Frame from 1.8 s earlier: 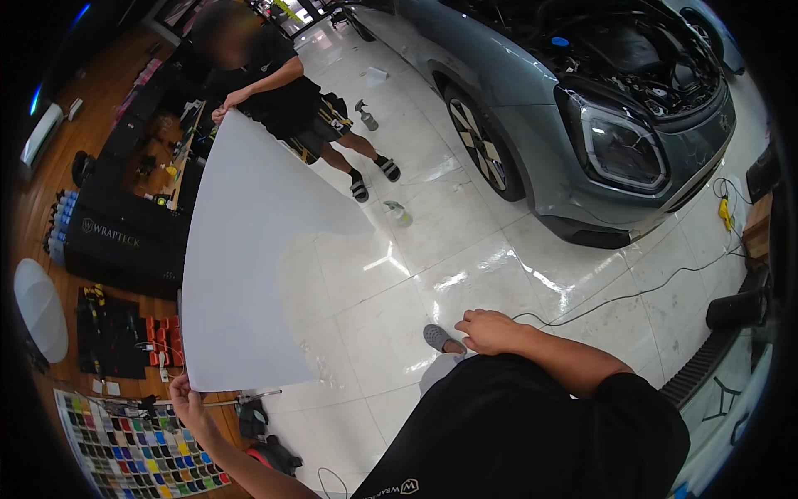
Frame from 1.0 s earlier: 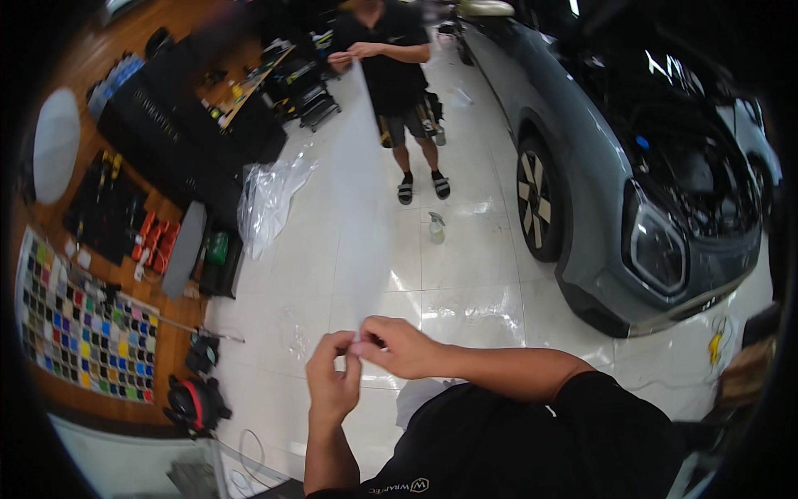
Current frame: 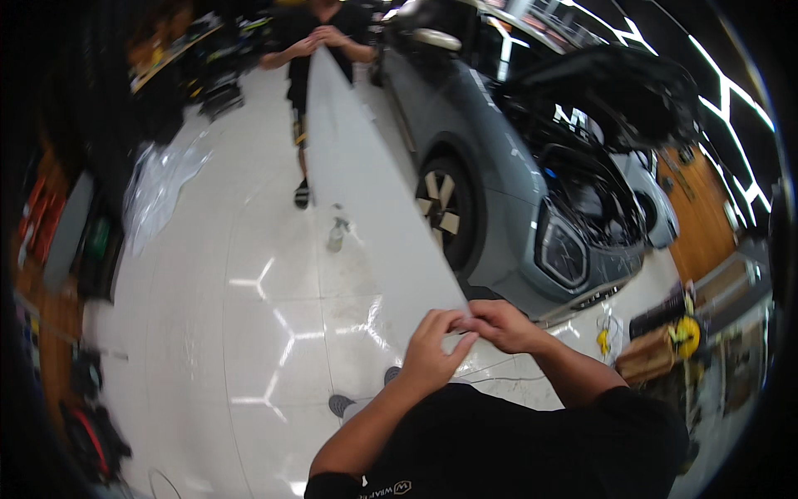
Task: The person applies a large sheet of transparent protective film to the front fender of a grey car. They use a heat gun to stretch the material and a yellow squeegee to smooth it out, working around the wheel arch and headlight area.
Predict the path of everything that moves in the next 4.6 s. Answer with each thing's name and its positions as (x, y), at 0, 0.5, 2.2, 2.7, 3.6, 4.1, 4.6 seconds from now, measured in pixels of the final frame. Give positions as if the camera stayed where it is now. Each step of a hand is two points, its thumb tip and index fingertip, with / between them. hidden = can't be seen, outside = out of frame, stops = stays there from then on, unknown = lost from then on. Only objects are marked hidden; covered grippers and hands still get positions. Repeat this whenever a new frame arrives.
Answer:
large transparent protective film sheet: (380, 206) (342, 211) (209, 116) (197, 145) (171, 107) (178, 97) (186, 87)
left hand: (466, 333)/(460, 316) (389, 356)/(385, 343) unknown
right hand: (466, 325)/(473, 326) (391, 350)/(393, 357) (413, 145)/(416, 147) (421, 172)/(419, 175) (431, 325)/(432, 327) (452, 379)/(454, 384) (433, 324)/(434, 327)

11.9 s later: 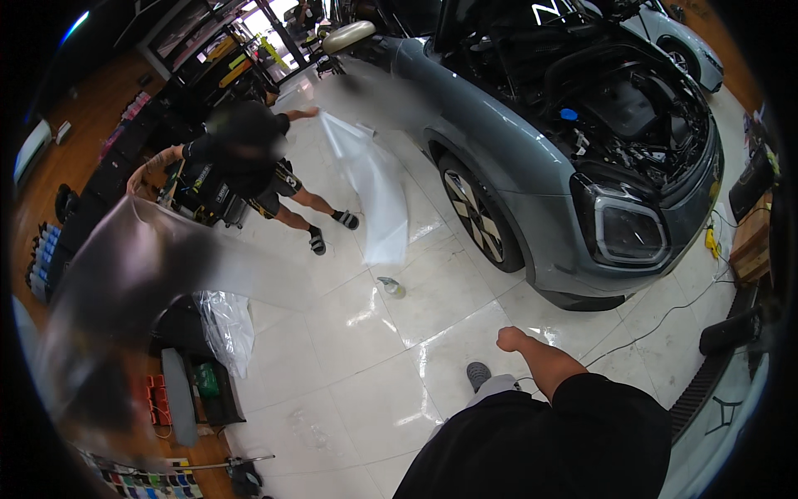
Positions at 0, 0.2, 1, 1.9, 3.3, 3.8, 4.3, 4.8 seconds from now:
large transparent protective film sheet: hidden (134, 337) (163, 409) (171, 397) (228, 387) (253, 412) (287, 364) (336, 327)
right hand: (498, 343)/(503, 342) (506, 349)/(512, 348) outside unknown

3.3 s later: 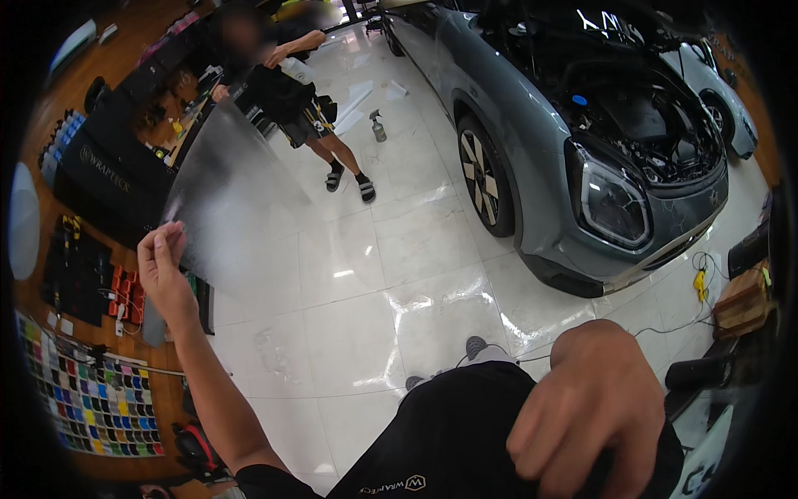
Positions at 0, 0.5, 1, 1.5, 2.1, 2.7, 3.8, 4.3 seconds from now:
large transparent protective film sheet: (237, 193) (252, 211) (291, 200) (346, 164) (373, 140) (382, 136) (399, 125) (416, 112)
left hand: (157, 243)/(166, 234) (284, 218)/(285, 210) (408, 218)/(390, 198) (377, 376)/(374, 374) (414, 409)/(416, 413) (388, 394)/(388, 397) (380, 389)/(381, 396) (363, 352)/(361, 356)
right hand: (604, 496)/outside (309, 175)/(331, 187) (373, 166)/(391, 169) (435, 170)/(443, 173) (484, 133)/(492, 140) (508, 101)/(519, 114) (535, 90)/(548, 103) (537, 118)/(545, 127)

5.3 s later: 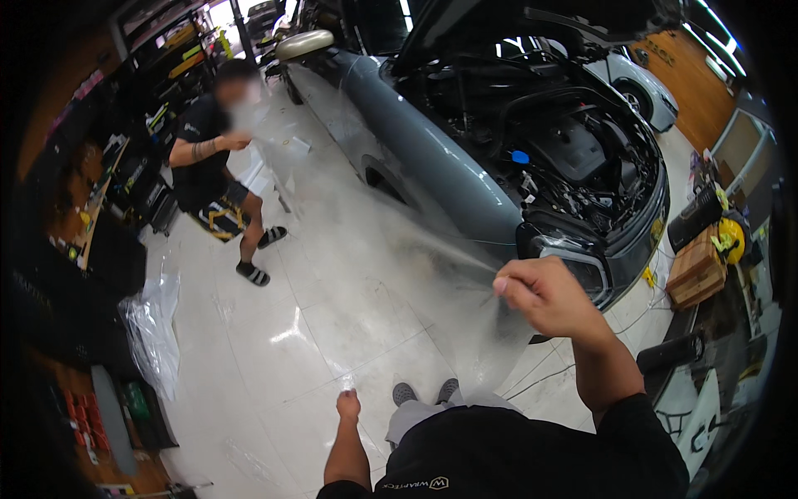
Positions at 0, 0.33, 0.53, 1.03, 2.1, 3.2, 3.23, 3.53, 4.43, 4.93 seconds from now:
large transparent protective film sheet: (387, 237) (407, 201) (424, 183) (415, 132) (438, 142) (448, 184) (448, 186) (445, 187) (443, 177) (440, 183)
left hand: (355, 388)/(352, 392) (348, 359)/(345, 362) (347, 323)/(339, 325) (350, 175)/(342, 179) (401, 121)/(383, 119) (462, 249)/(464, 251) (463, 250)/(464, 252) (460, 256)/(463, 260) (406, 205)/(407, 202) (437, 238)/(437, 237)
right hand: (503, 285)/(504, 288) (528, 225)/(531, 240) (550, 191)/(551, 210) (593, 160)/(598, 180) (585, 211)/(587, 228) (563, 263)/(562, 276) (562, 263)/(561, 276) (559, 269)/(560, 279) (547, 254)/(549, 264) (539, 256)/(547, 262)

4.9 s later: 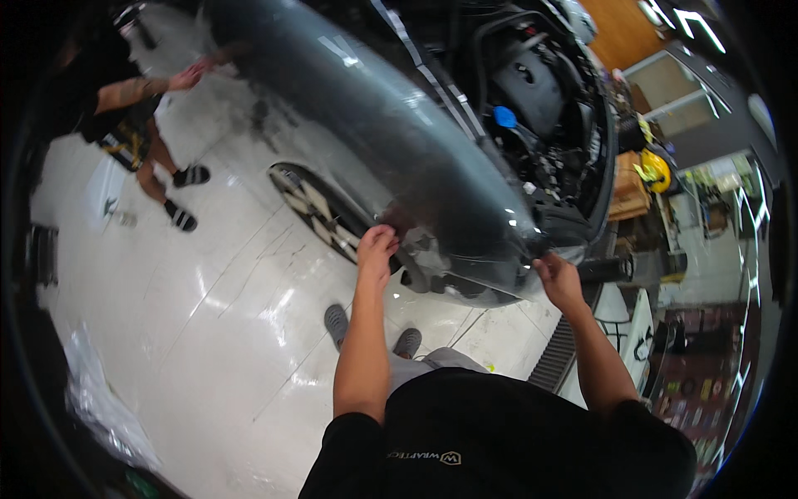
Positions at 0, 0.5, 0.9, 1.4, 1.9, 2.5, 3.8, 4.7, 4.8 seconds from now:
large transparent protective film sheet: (380, 150) (390, 141) (369, 142) (348, 138) (331, 109) (348, 113) (376, 154) (390, 134) (379, 139)
left hand: (386, 231)/(385, 229) (393, 239)/(393, 237) (412, 250)/(412, 248) (380, 205)/(348, 198) unknown
right hand: (538, 261)/(543, 263) (542, 260)/(543, 263) (478, 225)/(477, 185) (496, 236)/(497, 200) (496, 231)/(498, 191) (491, 233)/(500, 193) (542, 252)/(544, 229) (512, 260)/(517, 227) (511, 261)/(513, 228)

